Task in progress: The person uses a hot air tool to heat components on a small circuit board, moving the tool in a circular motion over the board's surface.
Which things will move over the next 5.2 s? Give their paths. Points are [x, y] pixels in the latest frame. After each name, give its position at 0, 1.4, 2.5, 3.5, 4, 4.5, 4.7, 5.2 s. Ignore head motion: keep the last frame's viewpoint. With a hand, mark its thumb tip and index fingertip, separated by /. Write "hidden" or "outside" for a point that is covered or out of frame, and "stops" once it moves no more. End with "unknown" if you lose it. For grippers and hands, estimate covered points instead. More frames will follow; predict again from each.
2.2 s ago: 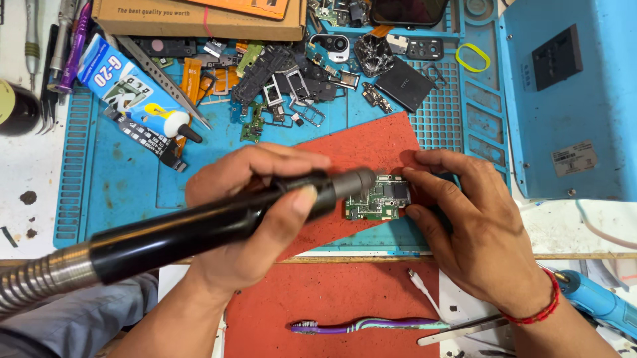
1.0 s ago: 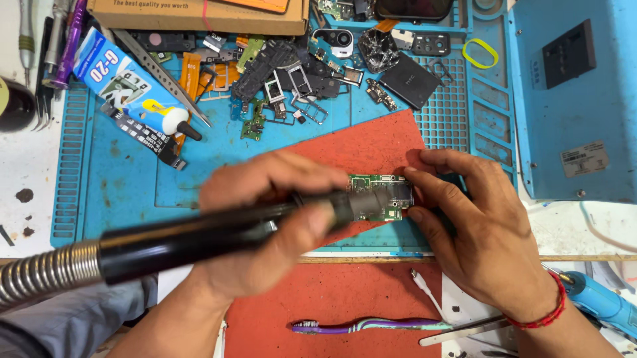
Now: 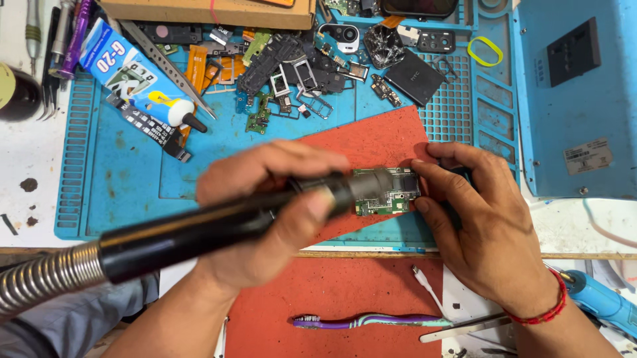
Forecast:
black hot air gun with metal nozzle: [227, 225] [243, 255] [192, 227] [203, 217] [201, 222] [200, 228] [208, 223] [198, 223]
left hand: [324, 206]/[321, 171] [341, 243]/[337, 205] [292, 187]/[295, 168] [288, 189]/[293, 182] [286, 196]/[292, 181] [294, 198]/[296, 185] [296, 194]/[298, 183] [287, 200]/[293, 182]
right hand: [420, 201]/[417, 162] [421, 206]/[417, 165] [413, 215]/[420, 162] [429, 211]/[430, 165] [430, 212]/[430, 166] [430, 207]/[433, 165] [430, 205]/[431, 162] [431, 201]/[430, 160]

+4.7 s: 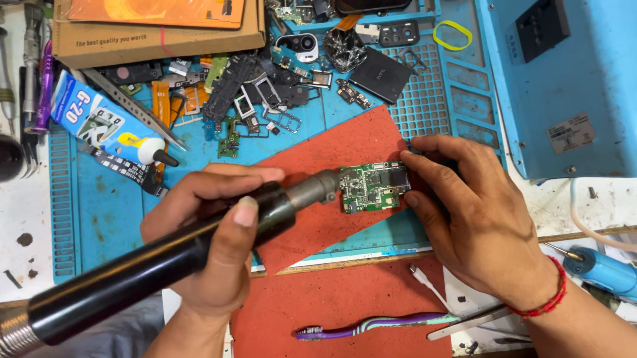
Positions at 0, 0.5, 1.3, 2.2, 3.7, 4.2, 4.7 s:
black hot air gun with metal nozzle: [169, 259] [160, 259] [186, 279] [158, 270] [175, 276] [171, 276] [191, 275]
left hand: [256, 213]/[263, 200] [250, 221]/[259, 199] [273, 229]/[276, 209] [271, 229]/[275, 203] [272, 230]/[281, 203] [266, 231]/[269, 204] [282, 238]/[287, 215]
right hand: [412, 197]/[404, 153] [412, 193]/[403, 151] [396, 210]/[389, 153] [404, 202]/[401, 142] [401, 203]/[405, 148] [400, 203]/[404, 148] [406, 206]/[403, 151]

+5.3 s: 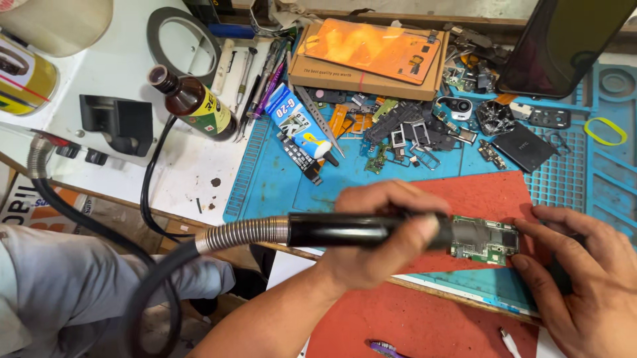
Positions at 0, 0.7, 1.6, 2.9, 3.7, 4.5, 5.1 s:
black hot air gun with metal nozzle: [366, 230] [364, 247] [365, 248] [368, 249] [366, 239] [358, 236] [362, 243]
left hand: [426, 227]/[426, 217] [439, 257]/[438, 231] [446, 267]/[449, 238] [446, 270]/[446, 241] [444, 248]/[436, 227] [431, 241]/[428, 220] [434, 252]/[436, 229]
right hand: [521, 258]/[524, 223] [519, 268]/[525, 229] [517, 266]/[523, 228] [516, 266]/[522, 228] [515, 268]/[519, 228] [513, 269]/[520, 229] [523, 269]/[541, 221]

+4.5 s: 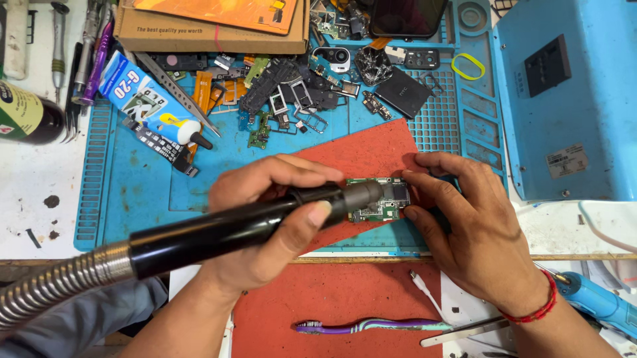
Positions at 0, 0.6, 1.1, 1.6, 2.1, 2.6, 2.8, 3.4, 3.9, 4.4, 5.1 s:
black hot air gun with metal nozzle: [239, 228] [245, 235] [249, 226] [263, 241] [260, 238] [248, 242] [249, 242] [246, 226] [236, 224] [239, 229] [252, 245]
left hand: [320, 213]/[318, 188] [324, 225]/[327, 196] [323, 214]/[321, 186] [344, 239]/[344, 211] [337, 228]/[338, 206] [332, 232]/[332, 204] [327, 228]/[328, 202] [315, 204]/[318, 183] [308, 193]/[306, 176] [311, 200]/[313, 173] [335, 232]/[332, 204]
right hand: [410, 213]/[410, 174] [417, 212]/[425, 163] [420, 215]/[429, 162] [415, 212]/[413, 171] [413, 214]/[413, 174] [409, 213]/[409, 173] [411, 217]/[407, 179] [414, 220]/[409, 180] [410, 218]/[405, 177] stops

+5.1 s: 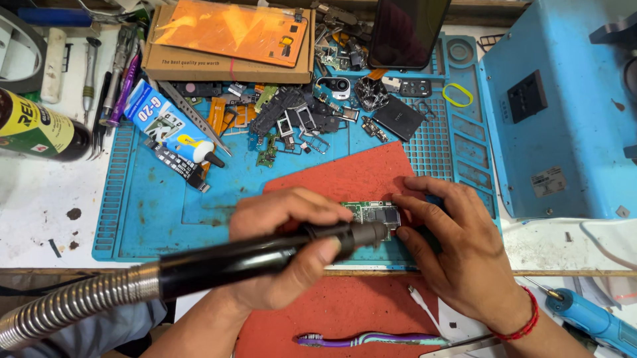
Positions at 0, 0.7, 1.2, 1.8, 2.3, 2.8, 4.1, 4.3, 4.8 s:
black hot air gun with metal nozzle: [257, 259] [252, 253] [253, 260] [241, 239] [234, 238] [243, 243] [242, 250] [240, 239] [250, 240]
left hand: [332, 248]/[330, 222] [326, 244]/[326, 223] [329, 254]/[329, 228] [306, 218]/[312, 204] [302, 214]/[307, 199] [312, 220]/[313, 204] [318, 233]/[318, 214] [306, 213]/[312, 199] [315, 221]/[318, 203]

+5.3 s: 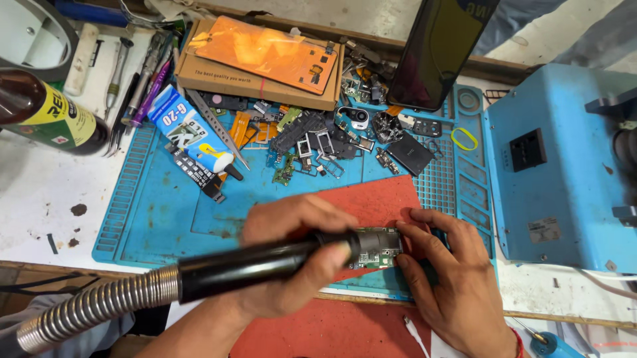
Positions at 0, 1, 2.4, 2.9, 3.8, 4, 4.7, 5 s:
black hot air gun with metal nozzle: [269, 264] [266, 256] [264, 262] [259, 263] [260, 267] [276, 272] [253, 247] [260, 255]
left hand: [342, 248]/[336, 228] [335, 244]/[336, 230] [334, 255]/[336, 239] [330, 250]/[329, 239] [329, 265]/[330, 245] [341, 269]/[343, 252] [314, 229]/[318, 216] [326, 242]/[326, 230]

